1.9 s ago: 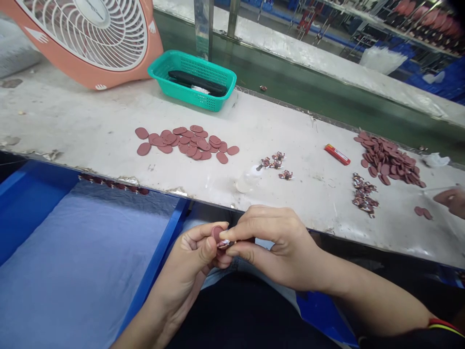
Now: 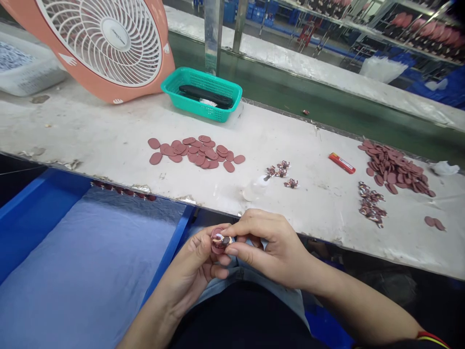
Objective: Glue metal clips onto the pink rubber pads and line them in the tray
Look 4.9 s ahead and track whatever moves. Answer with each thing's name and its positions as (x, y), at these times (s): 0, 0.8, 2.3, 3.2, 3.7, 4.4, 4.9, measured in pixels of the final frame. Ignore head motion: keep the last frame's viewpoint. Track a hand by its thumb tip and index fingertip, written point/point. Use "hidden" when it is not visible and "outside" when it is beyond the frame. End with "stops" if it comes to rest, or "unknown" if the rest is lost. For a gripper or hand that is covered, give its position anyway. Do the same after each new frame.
pink pad with metal clip: (219, 240) (181, 219) hidden hidden hidden hidden hidden
pink oval rubber pad: (155, 158) (155, 158) (155, 158) (209, 224) (206, 226) (201, 230) (225, 234)
clear plastic glue bottle: (254, 189) (254, 189) (254, 189) (254, 189) (254, 189) (271, 194) (332, 246)
left hand: (209, 234)/(226, 232) (170, 223)/(170, 226) (132, 179)/(114, 167) (197, 216)/(193, 209) unknown
right hand: (229, 246)/(219, 238) (200, 270)/(195, 262) (343, 114)/(344, 116) (280, 231)/(269, 218) unknown

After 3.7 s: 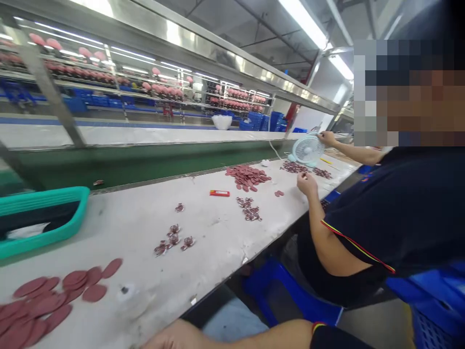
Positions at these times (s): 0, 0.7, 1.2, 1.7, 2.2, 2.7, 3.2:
clear plastic glue bottle: (134, 302) (155, 298) (189, 335) outside outside outside outside

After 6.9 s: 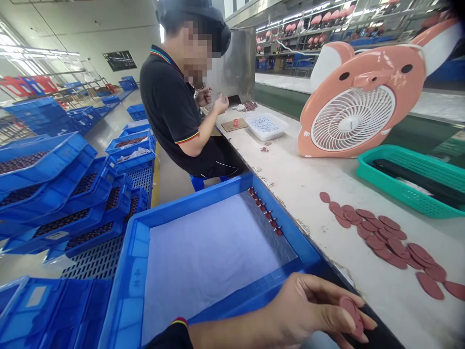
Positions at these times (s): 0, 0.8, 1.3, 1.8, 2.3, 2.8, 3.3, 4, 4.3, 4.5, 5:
pink oval rubber pad: (352, 314) outside outside outside outside outside outside outside outside outside outside
left hand: (361, 324)/(363, 308) outside outside outside outside outside outside outside outside outside outside

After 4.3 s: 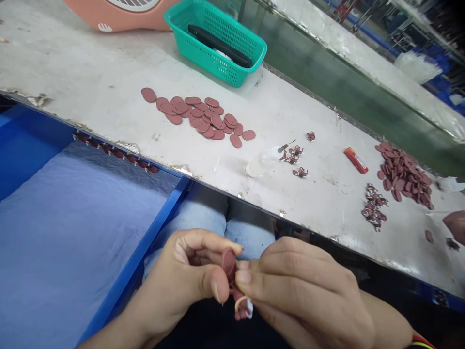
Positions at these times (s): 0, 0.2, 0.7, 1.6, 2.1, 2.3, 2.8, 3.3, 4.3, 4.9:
pink oval rubber pad: (229, 264) (231, 252) (231, 231) (223, 225) (210, 222) (211, 223) (211, 223) (212, 195) hidden hidden
small metal clip: (243, 305) (242, 282) (237, 250) (227, 238) (213, 224) (214, 226) (212, 224) (202, 205) hidden hidden
left hand: (236, 280)/(240, 253) (236, 262)/(241, 252) (232, 237)/(238, 238) (222, 226)/(231, 229) (202, 220)/(214, 221) (205, 221)/(211, 227) (211, 218)/(213, 223) (190, 208)/(185, 204) (158, 176)/(153, 175) (107, 134)/(97, 128)
right hand: (250, 292)/(231, 289) (251, 276)/(238, 274) (242, 254)/(234, 250) (233, 246)/(224, 239) (230, 234)/(218, 217) (223, 235)/(212, 224) (219, 232)/(211, 228) (210, 212)/(204, 202) (203, 233)/(196, 227) (263, 184)/(290, 162)

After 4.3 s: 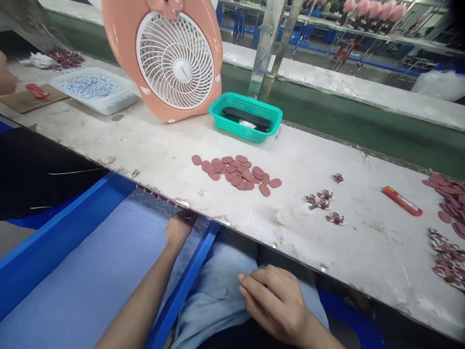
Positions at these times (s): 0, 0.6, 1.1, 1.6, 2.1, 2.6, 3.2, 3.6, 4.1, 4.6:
pink oval rubber pad: (196, 160) (196, 160) (212, 202) (231, 255) (228, 256) (225, 258) (241, 273) (245, 276) stops
clear plastic glue bottle: (291, 214) (291, 214) (310, 234) (269, 256) (268, 318) (310, 273) (372, 342) (374, 340) outside outside
left hand: (195, 215)/(191, 215) (173, 192)/(165, 187) (187, 214)/(187, 209) (226, 260)/(226, 256) outside/(248, 321) (222, 269)/(227, 248) (249, 285)/(245, 255) (254, 291)/(252, 259) (262, 293)/(254, 260) (270, 300)/(256, 263)
right hand: (247, 286)/(241, 280) (301, 235)/(326, 214) (296, 235)/(293, 221) (241, 267)/(249, 259) (262, 334)/(253, 300) (309, 281)/(302, 247) outside/(331, 293) outside/(334, 294) outside/(342, 299) outside/(352, 302)

